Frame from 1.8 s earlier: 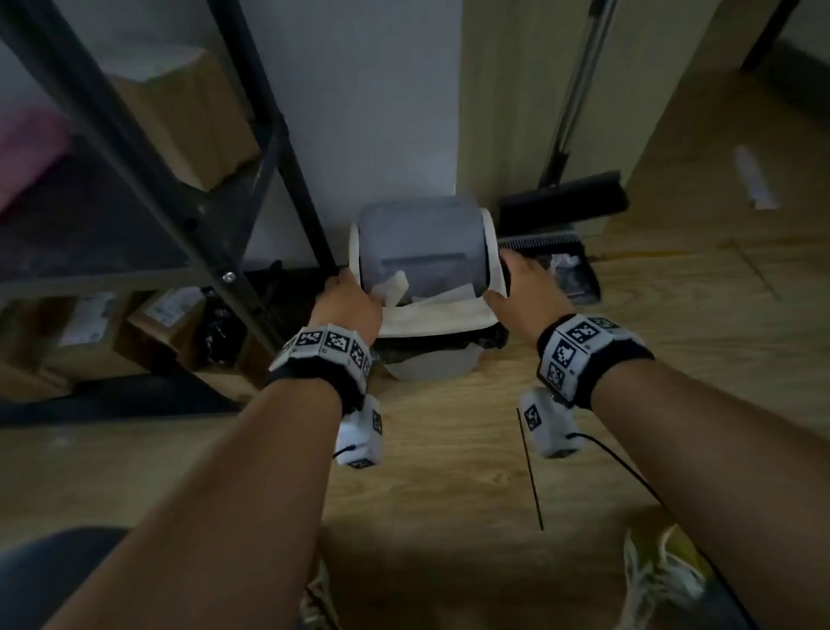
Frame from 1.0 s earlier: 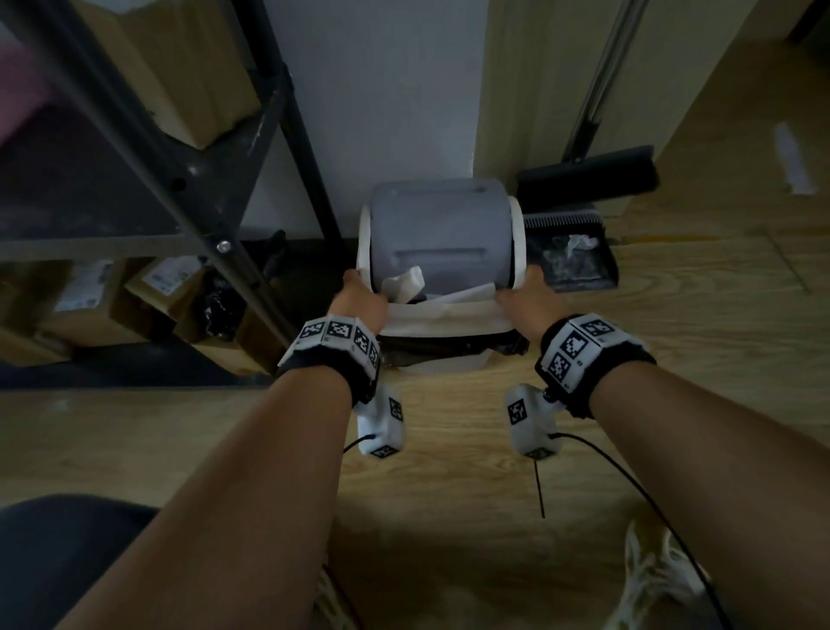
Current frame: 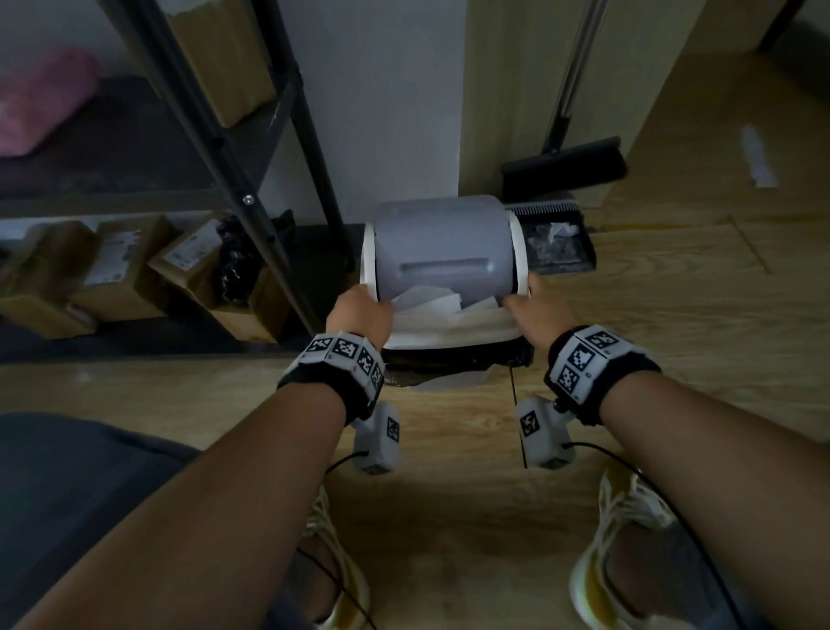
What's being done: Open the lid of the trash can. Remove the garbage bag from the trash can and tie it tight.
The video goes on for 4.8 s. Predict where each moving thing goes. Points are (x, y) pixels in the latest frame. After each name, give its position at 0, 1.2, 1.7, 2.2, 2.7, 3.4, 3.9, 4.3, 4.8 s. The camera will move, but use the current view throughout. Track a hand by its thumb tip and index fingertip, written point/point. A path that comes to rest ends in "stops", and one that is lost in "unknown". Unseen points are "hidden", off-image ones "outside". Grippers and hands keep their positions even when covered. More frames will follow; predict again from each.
grey and white trash can lid: (444, 266) (632, 204) (641, 317) (605, 354) (613, 351) (586, 387) stops
black garbage bag: (451, 360) (451, 360) (451, 360) (451, 360) (451, 360) (451, 360) (451, 360) (442, 296) (443, 297)
left hand: (381, 301)/(377, 308) (563, 215)/(549, 216) (602, 313)/(582, 312) (576, 360)/(563, 345) (614, 347)/(595, 314) (428, 266)/(436, 241) (343, 324)/(340, 327) unknown
right hand: (507, 298)/(510, 279) (731, 258)/(741, 247) (731, 348)/(737, 342) (675, 381)/(684, 382) (681, 353)/(700, 338) (580, 271)/(581, 252) (530, 294)/(521, 290) (524, 306)/(524, 323) (538, 317)/(540, 318)

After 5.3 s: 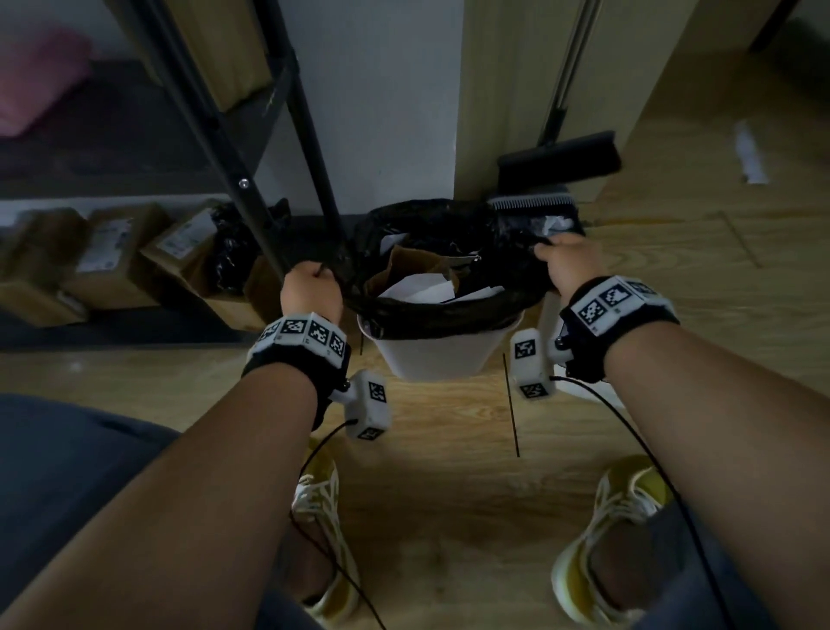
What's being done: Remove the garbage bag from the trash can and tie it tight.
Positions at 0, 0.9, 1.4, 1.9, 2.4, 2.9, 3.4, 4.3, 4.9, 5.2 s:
black garbage bag: (441, 270) (437, 272) (441, 307) (447, 320) (449, 297) (415, 309) (416, 294) (465, 294) (445, 298) (431, 310)
white trash can: (438, 355) (438, 355) (447, 400) (459, 407) (452, 385) (439, 387) stops
left hand: (319, 267)/(321, 266) (361, 262)/(358, 255) (368, 278)/(364, 288) (363, 309)/(360, 319) (368, 286)/(361, 306) unknown
right hand: (537, 244)/(542, 239) (525, 229)/(526, 234) (529, 246)/(521, 260) (523, 218)/(510, 219) (530, 239)/(535, 242) (426, 233)/(423, 220) (452, 222)/(451, 235) (537, 296)/(557, 288) (533, 176)/(493, 167) (469, 226)/(462, 244)

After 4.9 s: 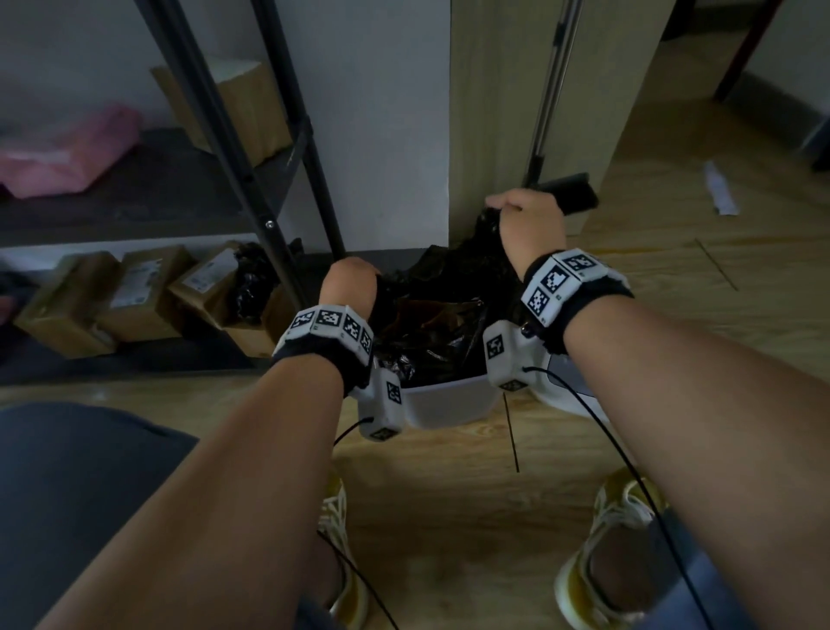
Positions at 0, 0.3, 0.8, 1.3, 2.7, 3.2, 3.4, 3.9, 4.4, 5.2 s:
black garbage bag: (441, 316) (429, 327) (410, 341) (415, 317) (419, 310) (430, 311) (430, 313) (442, 322) (444, 326) (475, 311)
left hand: (369, 278)/(370, 278) (371, 293)/(352, 292) (376, 336)/(386, 331) (386, 344)/(382, 332) (390, 190)/(404, 186) (415, 215)/(411, 234) (409, 207)/(413, 222) (401, 224)/(411, 239) (454, 281)/(435, 246) (492, 255)/(471, 278)
right hand: (509, 211)/(476, 206) (459, 254)/(454, 269) (415, 297)/(391, 291) (457, 234)/(440, 231) (415, 218)/(418, 199) (418, 237)/(419, 235) (430, 240)/(430, 231) (506, 212)/(494, 211) (460, 195)/(462, 177) (528, 201)/(509, 195)

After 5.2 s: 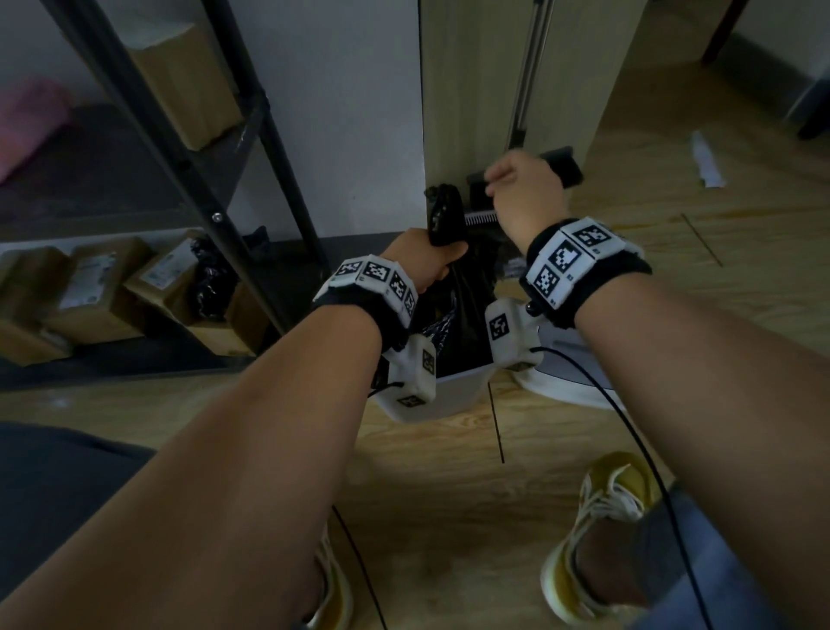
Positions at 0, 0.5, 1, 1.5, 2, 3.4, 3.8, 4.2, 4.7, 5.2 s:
black garbage bag: (451, 305) (448, 310) (443, 313) (437, 320) (431, 314) (434, 311) (432, 310) (429, 309) (423, 312) (423, 314)
left hand: (468, 244)/(446, 271) (449, 224)/(441, 264) (408, 228)/(415, 265) (397, 246)/(411, 255) (401, 225)/(397, 231) (391, 221)/(407, 201) (391, 245)/(396, 220) (390, 243)/(397, 222) (366, 252)/(382, 244) (346, 269)/(356, 268)
right hand: (505, 182)/(485, 177) (467, 252)/(445, 209) (462, 235)/(463, 242) (441, 308)/(435, 303) (459, 246)/(442, 238) (430, 244)/(429, 233) (420, 243)/(421, 228) (431, 240)/(428, 239) (500, 202)/(496, 198) (505, 250)/(517, 238)

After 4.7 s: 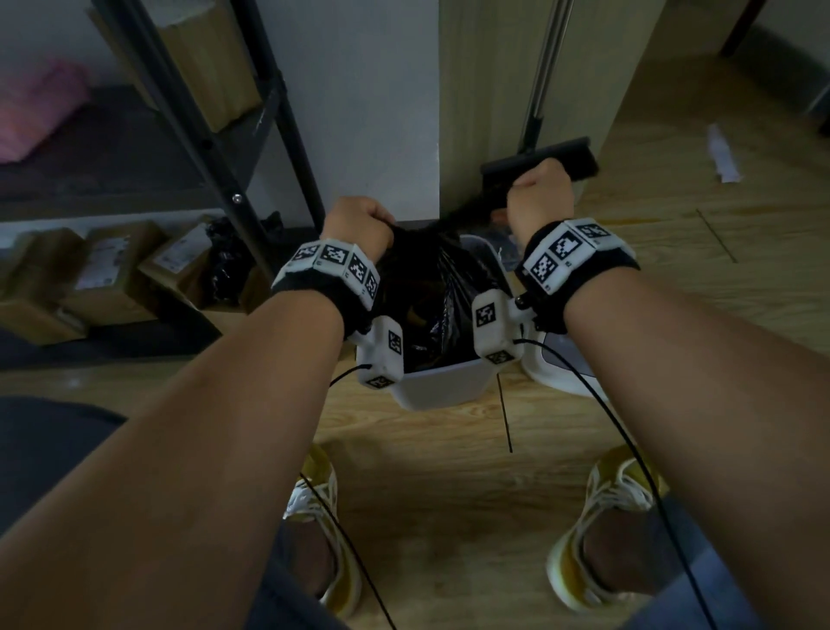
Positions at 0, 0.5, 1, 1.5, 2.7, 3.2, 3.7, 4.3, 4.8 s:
black garbage bag: (438, 299) (438, 301) (423, 306) (434, 310) (430, 316) (431, 315) (429, 315) (435, 311) (440, 306)
left hand: (383, 237)/(400, 229) (363, 254)/(372, 254) (387, 263)/(387, 256) (371, 269)/(368, 269) (384, 289)/(388, 285) (384, 281)/(373, 288) (372, 275)/(355, 279) (435, 220)/(429, 232) (410, 266)/(400, 266)
right hand: (520, 189)/(515, 184) (523, 238)/(534, 226) (452, 256)/(464, 247) (487, 249)/(501, 257) (465, 286)/(469, 282) (474, 271)/(485, 274) (469, 266)/(489, 277) (437, 253)/(437, 252) (453, 256)/(463, 264)

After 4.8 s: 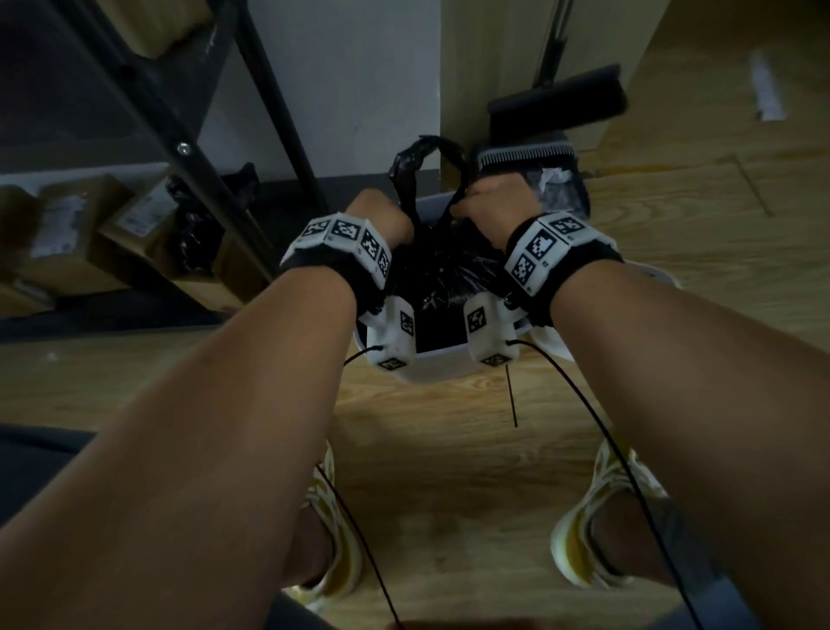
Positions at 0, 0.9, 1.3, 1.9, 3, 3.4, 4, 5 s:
left hand: (406, 230)/(395, 228) (450, 233)/(440, 233) (454, 208)/(435, 232) (439, 207)/(436, 228) (431, 217)/(420, 213) (432, 210)/(413, 201) (440, 207)/(416, 210) (370, 234)/(359, 216)
right hand: (457, 217)/(469, 226) (477, 161)/(468, 164) (502, 145)/(474, 129) (500, 183)/(502, 180) (454, 241)/(445, 231) (454, 234)/(447, 230) (447, 229)/(437, 221) (461, 236)/(451, 227)

